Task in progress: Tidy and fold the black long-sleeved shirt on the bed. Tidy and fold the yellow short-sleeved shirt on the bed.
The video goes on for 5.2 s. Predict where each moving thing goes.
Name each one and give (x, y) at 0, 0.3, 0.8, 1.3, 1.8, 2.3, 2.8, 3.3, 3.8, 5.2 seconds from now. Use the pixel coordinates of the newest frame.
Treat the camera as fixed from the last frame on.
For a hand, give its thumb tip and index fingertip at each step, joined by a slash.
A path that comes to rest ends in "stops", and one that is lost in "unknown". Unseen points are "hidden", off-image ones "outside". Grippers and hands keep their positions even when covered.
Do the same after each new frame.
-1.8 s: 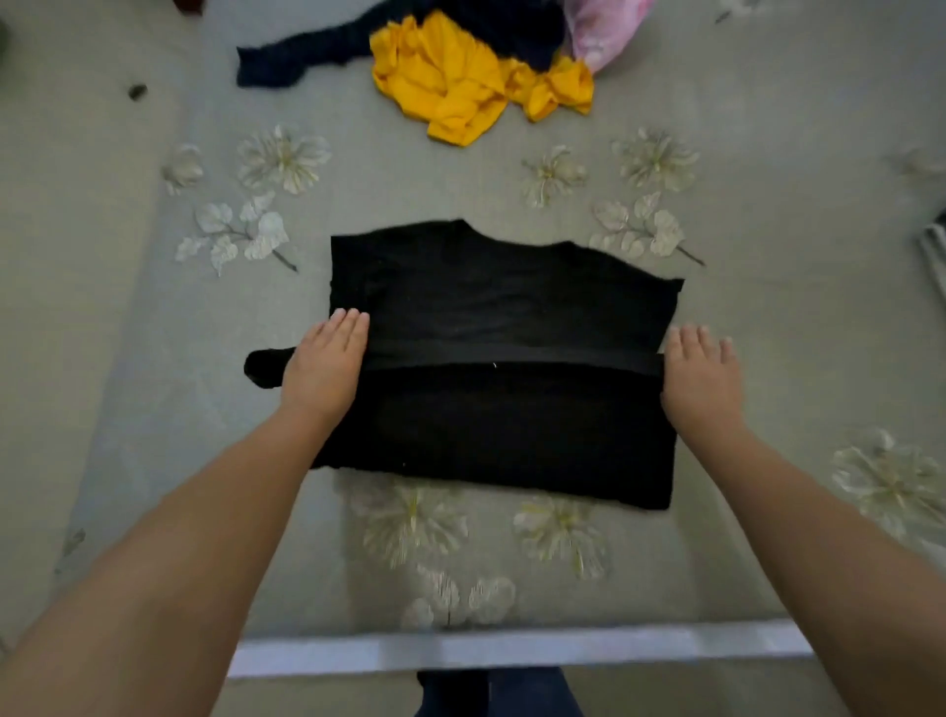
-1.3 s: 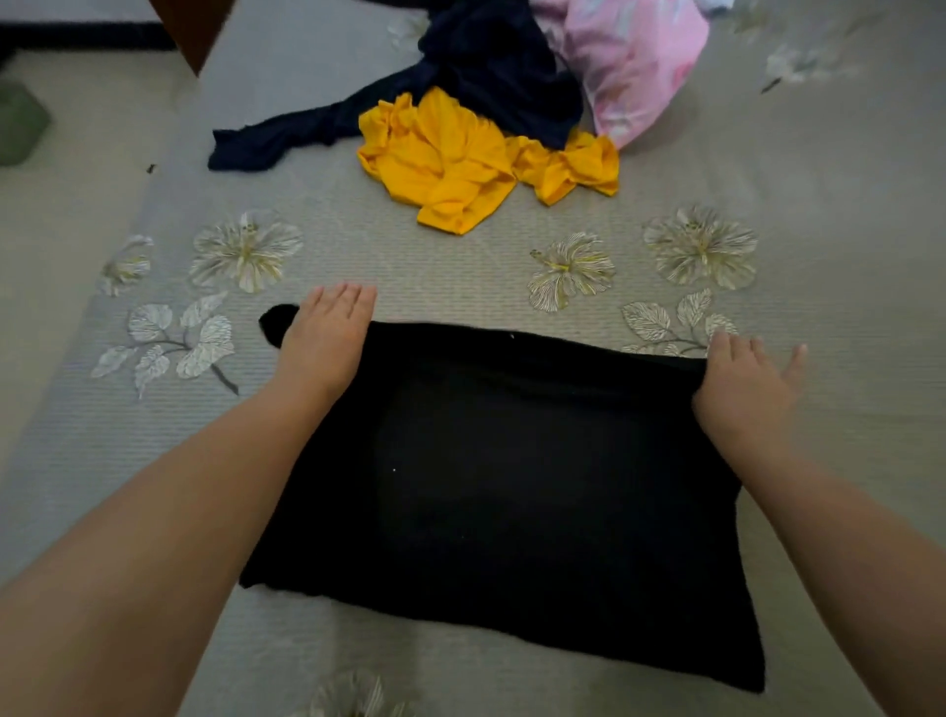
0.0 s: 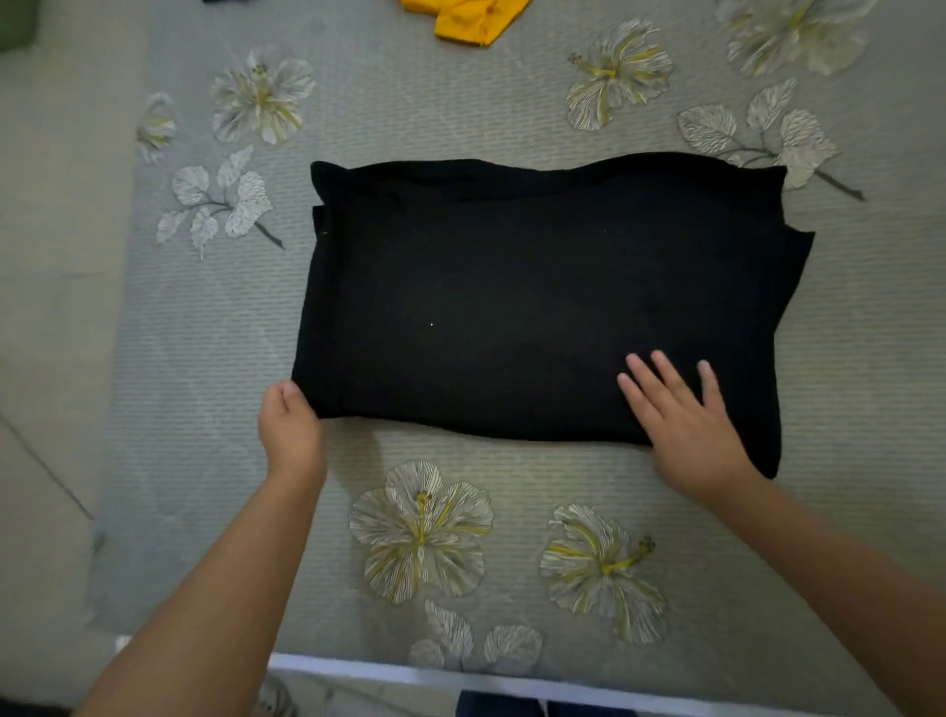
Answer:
black long-sleeved shirt: (547, 303) (561, 350) (600, 414) (652, 445) (628, 460) (513, 479) (507, 461) (680, 519) outside outside
left hand: (284, 387)/(304, 405) (324, 485)/(331, 498) (445, 568)/(453, 509) (748, 313)/(809, 259) (755, 285)/(774, 287) (405, 425)/(418, 430) (377, 489)/(431, 463) (616, 447)/(706, 402) unknown
right hand: (653, 426)/(619, 362) (722, 446)/(673, 387) (805, 509)/(734, 442) (834, 417)/(869, 393) (837, 487)/(845, 481) (441, 636)/(461, 606) (454, 611)/(505, 553) outside/(939, 661) unknown

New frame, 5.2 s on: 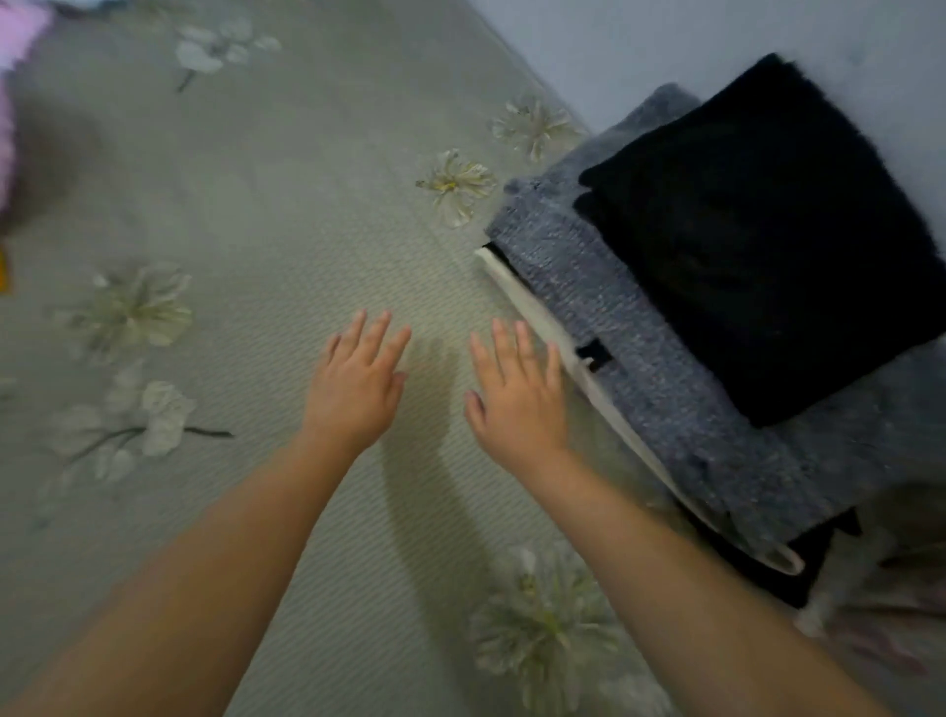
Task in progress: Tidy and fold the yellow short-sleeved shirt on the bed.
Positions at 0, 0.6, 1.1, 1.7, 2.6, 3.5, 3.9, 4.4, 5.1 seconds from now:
yellow short-sleeved shirt: (3, 269) (3, 269) (3, 269) (115, 377) (225, 516) (294, 675) (358, 578) (318, 602) (275, 664)
left hand: (403, 368)/(401, 323) outside outside outside outside outside outside/(85, 714) outside (510, 545)/(490, 570)
right hand: (467, 392)/(473, 332) outside outside outside outside outside (463, 678)/(443, 642) outside/(555, 685) (544, 713)/outside

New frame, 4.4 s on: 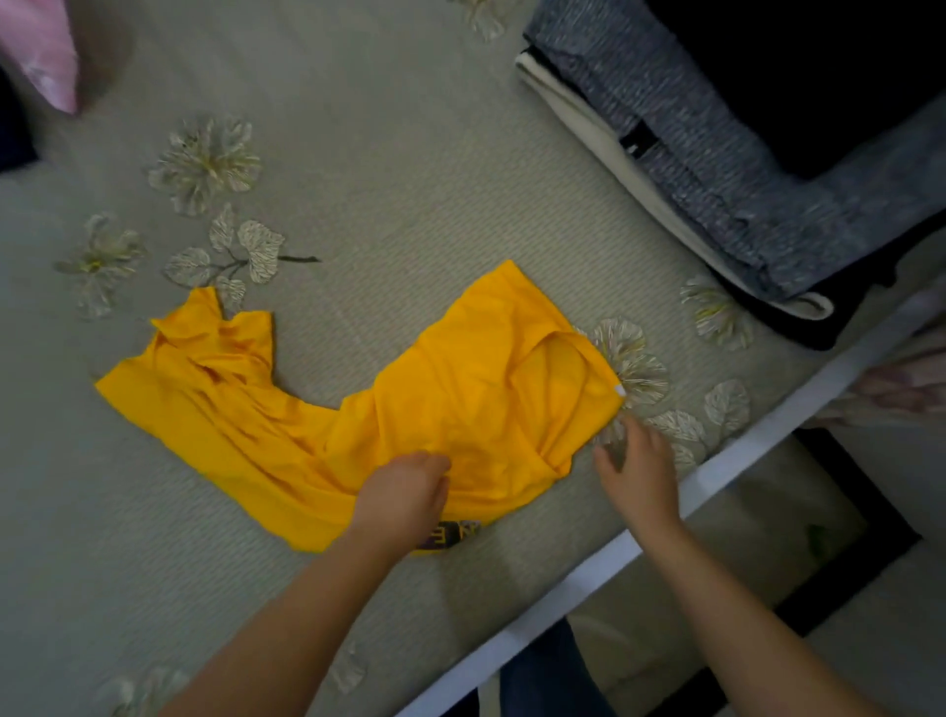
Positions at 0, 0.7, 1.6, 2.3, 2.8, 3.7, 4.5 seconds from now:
yellow short-sleeved shirt: (406, 429) (469, 414) outside hidden hidden hidden (112, 576)
left hand: (450, 468)/(450, 450) (579, 293)/(563, 309) unknown
right hand: (595, 446)/(617, 420) (611, 416)/(645, 420) unknown

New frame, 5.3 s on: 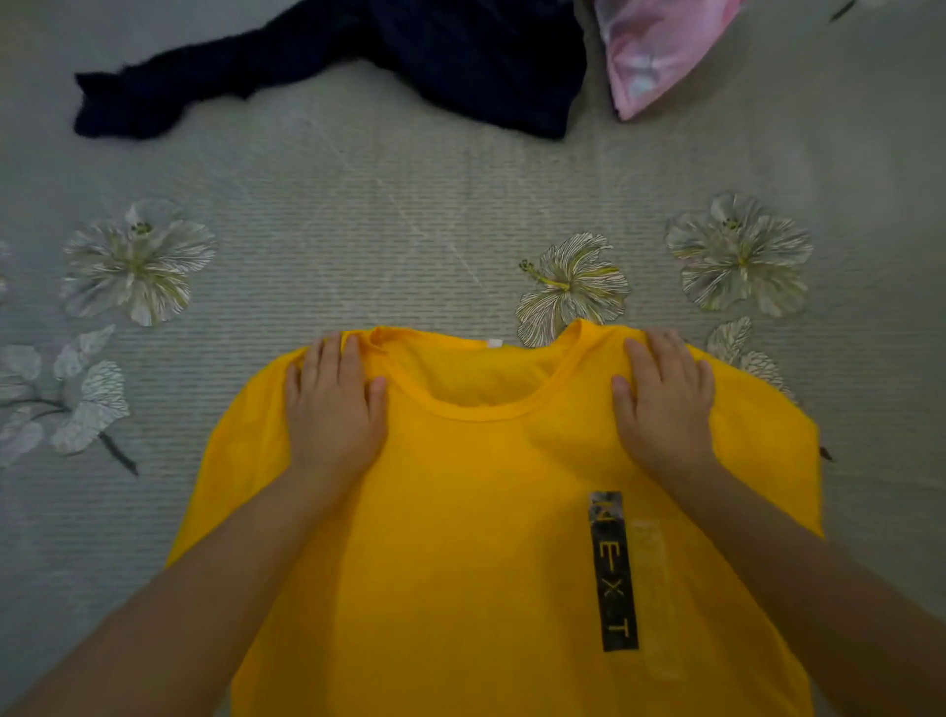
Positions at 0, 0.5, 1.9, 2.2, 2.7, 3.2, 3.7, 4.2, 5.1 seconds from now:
yellow short-sleeved shirt: (503, 554) (507, 509) (476, 514) (451, 510) (494, 515) (528, 587) (481, 588) (445, 606) (506, 572)
left hand: (380, 372)/(345, 333) (359, 286)/(354, 286) (176, 461)/(165, 470) (110, 432)/(120, 411) (147, 454)/(92, 423) (353, 546)/(328, 492) (293, 577)/(305, 547) (263, 576)/(275, 554) (578, 517)/(537, 466)
right hand: (612, 375)/(629, 343) (658, 285)/(666, 285) (342, 469)/(378, 433) (342, 467)/(378, 431) (346, 454)/(367, 420) (544, 459)/(528, 452) (363, 429)/(383, 424) (284, 316)/(277, 292) (792, 514)/(795, 544)

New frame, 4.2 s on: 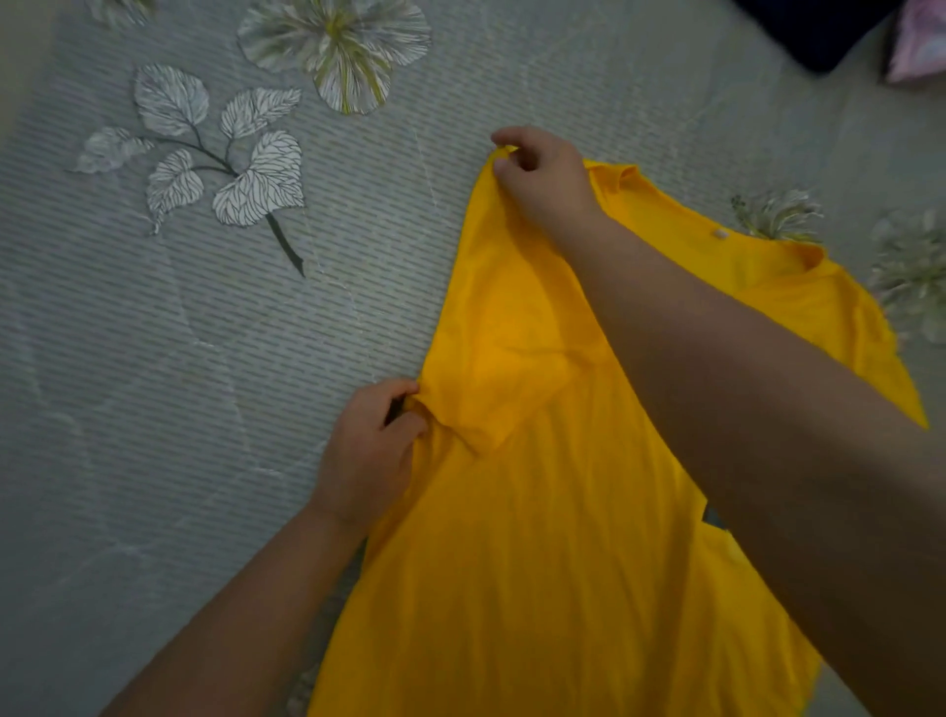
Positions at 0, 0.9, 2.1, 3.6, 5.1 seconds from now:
yellow short-sleeved shirt: (599, 495) (624, 483) (694, 526) (684, 558) outside
left hand: (411, 415)/(415, 399) (711, 458)/(672, 402) (718, 431)/(680, 385) outside/(695, 683) outside
right hand: (496, 160)/(488, 128) (874, 514)/(850, 536) (741, 583)/(714, 547) outside outside

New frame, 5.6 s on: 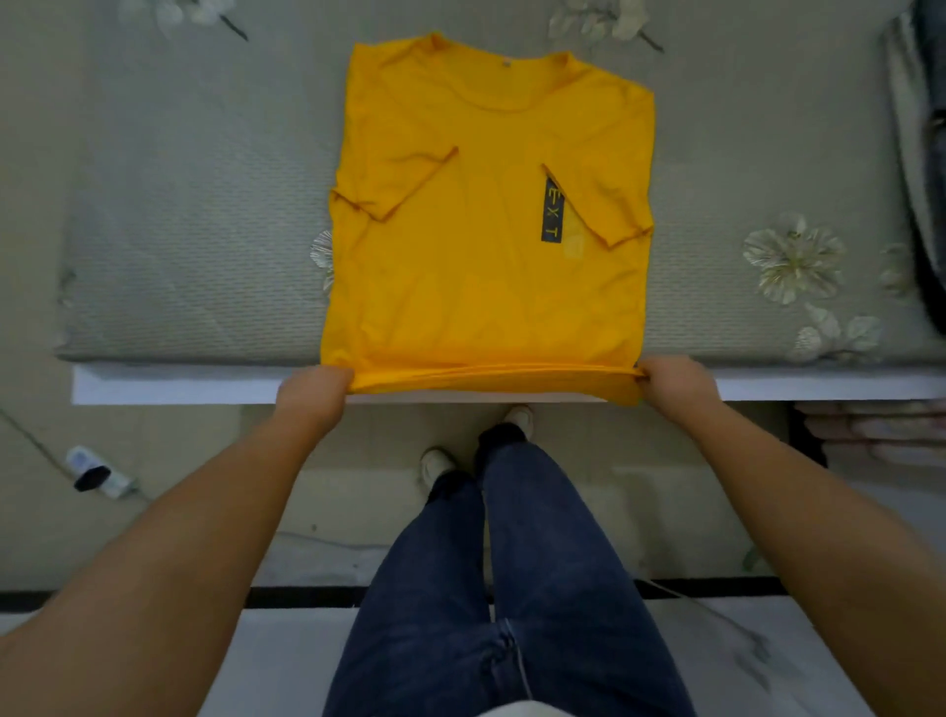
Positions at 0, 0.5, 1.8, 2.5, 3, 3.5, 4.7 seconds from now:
yellow short-sleeved shirt: (491, 237) (502, 180) (523, 157) (484, 138) (489, 143) (511, 141) (437, 166)
left hand: (325, 390)/(337, 380) (324, 96)/(329, 107) (339, 235)/(335, 236) (304, 220)/(317, 226) (326, 221)/(317, 218) (574, 173)/(611, 155) (415, 40)/(419, 38)
right hand: (648, 377)/(646, 380) (699, 136)/(690, 142) (440, 245)/(440, 240) (440, 244)/(442, 236) (511, 227)/(527, 216) (609, 241)/(649, 246) (395, 199)/(384, 210)

